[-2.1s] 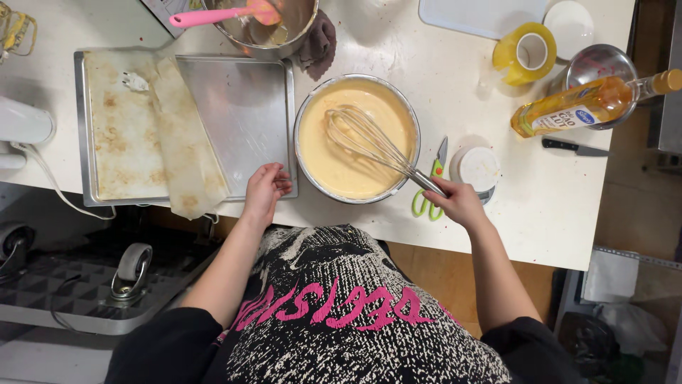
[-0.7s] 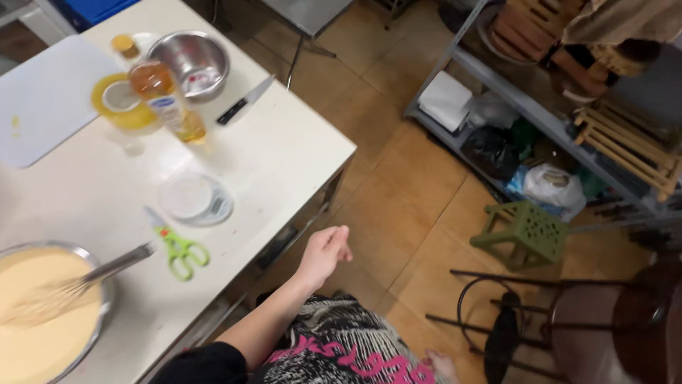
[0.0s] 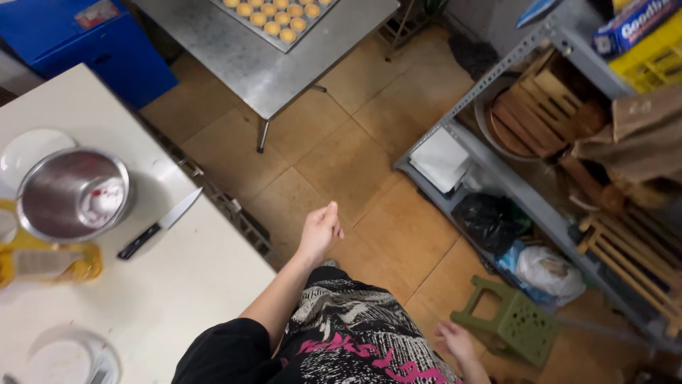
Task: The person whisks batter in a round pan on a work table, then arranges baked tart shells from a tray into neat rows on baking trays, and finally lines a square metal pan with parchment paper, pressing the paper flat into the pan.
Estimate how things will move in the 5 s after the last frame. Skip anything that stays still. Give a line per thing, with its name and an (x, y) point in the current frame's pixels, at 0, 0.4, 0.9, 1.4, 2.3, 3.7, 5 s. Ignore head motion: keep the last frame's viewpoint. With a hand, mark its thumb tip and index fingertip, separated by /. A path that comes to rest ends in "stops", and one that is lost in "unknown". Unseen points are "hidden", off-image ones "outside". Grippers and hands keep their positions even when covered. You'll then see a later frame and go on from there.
short stack of tart shells: hidden (286, 37) (286, 37) (286, 37) (286, 37) (283, 38) (314, 34)
left hand: (334, 205)/(337, 225) (307, 170)/(313, 181) (300, 143)/(294, 146) (296, 115)/(298, 116) (305, 100)/(306, 101) (293, 82)/(274, 75) (320, 71)/(301, 69)
right hand: (437, 319)/(436, 316) (463, 220)/(461, 222) (397, 78)/(394, 80) (350, 69)/(348, 77) (365, 37)/(363, 43) (350, 18)/(342, 1) (336, 19)/(322, 7)

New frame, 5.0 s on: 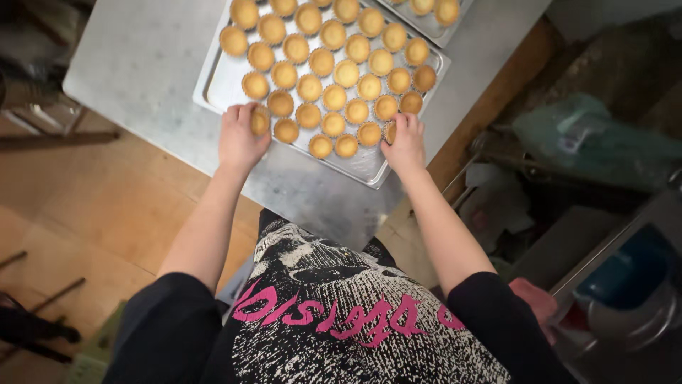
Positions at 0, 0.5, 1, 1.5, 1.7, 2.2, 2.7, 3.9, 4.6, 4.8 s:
short stack of tart shells: (259, 121) (266, 119) (265, 133) (374, 159) (412, 114) outside outside stops
tall stack of tart shells: (391, 132) (370, 139) (376, 147) (469, 104) (500, 57) outside outside stops
stack of tart shells: hidden hidden hidden hidden hidden hidden (422, 59) (407, 39) (403, 46) (409, 33)
left hand: (268, 133)/(256, 105) (277, 130)/(264, 99) (278, 145)/(260, 120) (379, 165)/(357, 147) (416, 128)/(400, 103) outside outside (412, 55)/(388, 43) (400, 60)/(378, 49) (399, 53)/(379, 38)
right hand: (383, 142)/(393, 117) (368, 151)/(369, 125) (372, 161)/(373, 137) (456, 121)/(461, 94) (482, 75)/(494, 46) outside outside outside outside outside

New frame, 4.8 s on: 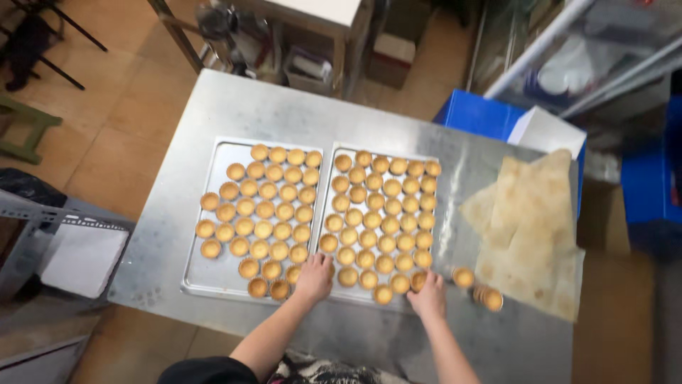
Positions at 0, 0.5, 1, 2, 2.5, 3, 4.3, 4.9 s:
stack of tart shells: (334, 276) (355, 273) (350, 278) (338, 288) stops
stack of tart shells: (420, 282) (420, 284) (398, 293) (409, 296) stops
left hand: (328, 278)/(332, 257) (354, 286)/(361, 270) (350, 296)/(357, 279) (287, 331)/(289, 305) (178, 290)/(177, 290) (142, 239)/(135, 245) (235, 286)/(238, 255) (227, 295)/(236, 259)
right hand: (406, 288)/(427, 268) (407, 285)/(424, 267) (391, 301)/(400, 277) (366, 318)/(385, 302) (260, 315)/(270, 300) (224, 298)/(240, 291) (261, 321)/(269, 301) (264, 316)/(279, 297)

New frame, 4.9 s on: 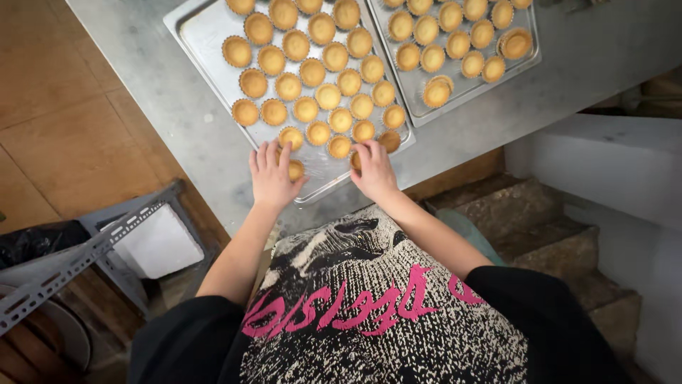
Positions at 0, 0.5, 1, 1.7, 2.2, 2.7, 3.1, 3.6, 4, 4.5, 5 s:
browned tart shells in tins: (358, 160) (387, 143) (382, 146) (391, 119) (451, 55) outside (475, 9) stops
tart shell in fluted tin: (294, 170) (301, 183) (301, 183) (306, 190) (392, 108) (444, 7) (444, 7) (444, 7) (444, 7) (443, 11) (417, 4)
tart shell in fluted tin: (274, 155) (283, 164) (286, 172) hidden hidden hidden (449, 17) stops
tart shell in fluted tin: hidden hidden hidden hidden (234, 120) (234, 120) (240, 116) (242, 119) (354, 69) hidden hidden
tart shell in fluted tin: hidden hidden hidden hidden hidden hidden (366, 75) (363, 74) outside (475, 10) hidden
left hand: (307, 180)/(288, 144) (287, 183)/(283, 146) (285, 188)/(287, 155) (307, 202)/(305, 172) (392, 130)/(387, 101) (363, 73)/(350, 45) (247, 135)/(225, 102) (254, 126)/(229, 93) (360, 86)/(348, 55) (438, 52)/(432, 7) (395, 10)/outside
right hand: (353, 172)/(355, 147) (380, 153)/(388, 128) (377, 157)/(384, 133) (383, 131)/(393, 101) (434, 75)/(448, 39) (428, 48)/(440, 9) (365, 98)/(366, 65) (361, 93)/(364, 57) (442, 19)/outside (462, 31)/(469, 3) (476, 16)/outside

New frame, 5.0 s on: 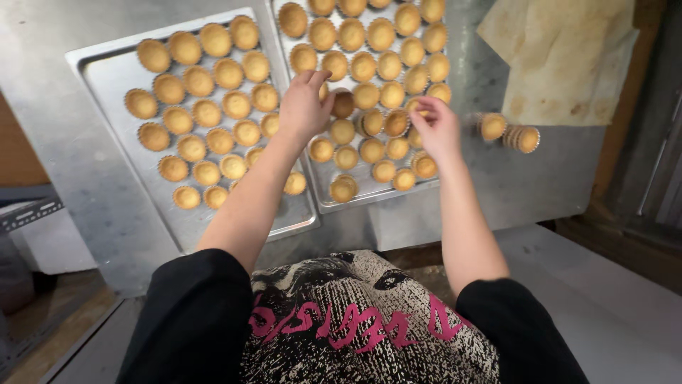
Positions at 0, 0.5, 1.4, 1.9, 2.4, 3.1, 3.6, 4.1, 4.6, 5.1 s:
tart shell in fluted tin: hidden hidden (228, 192) (231, 198) (208, 196) (207, 203) (345, 64) stops
tart shell in fluted tin: hidden hidden (278, 180) (279, 177) (268, 180) (260, 182) (379, 69) (373, 66) stops
tart shell in fluted tin: hidden hidden hidden hidden hidden hidden hidden hidden (212, 171) (203, 190)
left hand: (331, 95)/(328, 76) (185, 189)/(167, 171) (255, 223)/(238, 178) (238, 210)/(229, 180) (224, 205)/(206, 178) (228, 215)/(206, 184) (353, 86)/(340, 45) (246, 109)/(223, 86) (227, 173)/(215, 144) (227, 192)/(203, 156)
right hand: (413, 115)/(418, 102) (291, 192)/(293, 173) (276, 194)/(287, 169) (290, 194)/(293, 169) (270, 189)/(278, 164) (259, 193)/(261, 165) (370, 80)/(388, 51) (315, 123)/(320, 103) (257, 171)/(255, 138) (265, 162)/(273, 131)

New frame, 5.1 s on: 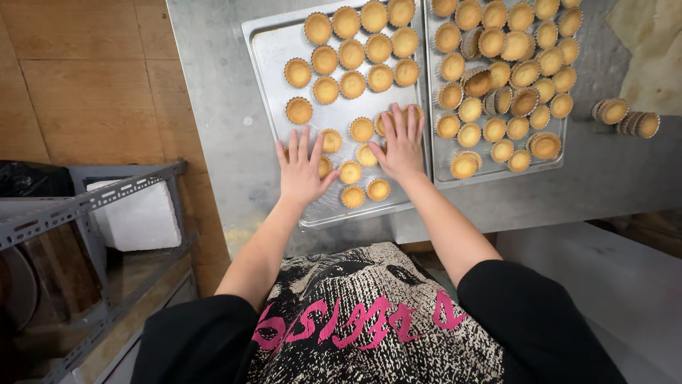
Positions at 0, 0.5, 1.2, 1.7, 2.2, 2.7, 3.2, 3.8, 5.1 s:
tart shell in fluted tin: (323, 167) (321, 168) (325, 170) (362, 142) (501, 72) (488, 56) stops
tart shell in fluted tin: (368, 155) (368, 155) (377, 164) (420, 156) (526, 67) (502, 77) stops
tart shell in fluted tin: hidden (327, 140) (327, 140) (327, 140) (327, 140) (327, 140) (326, 138) (300, 113) (464, 144)
tart shell in fluted tin: (378, 190) (378, 190) (378, 190) (378, 190) (378, 190) (378, 190) (367, 196) hidden (492, 138)
left hand: (336, 173)/(319, 136) (330, 179)/(314, 151) (330, 183)/(322, 154) (368, 158)/(356, 124) (497, 95)/(501, 52) (387, 135)/(379, 106) (315, 155)/(327, 121) (311, 124)/(295, 92) (450, 158)/(460, 133)
right hand: (370, 146)/(384, 114) (388, 163)/(391, 139) (363, 178)/(369, 147) (386, 176)/(396, 143) (488, 95)/(508, 52) (468, 151)/(493, 127) (355, 207)/(356, 174) (337, 199)/(351, 165) (460, 155)/(478, 127)

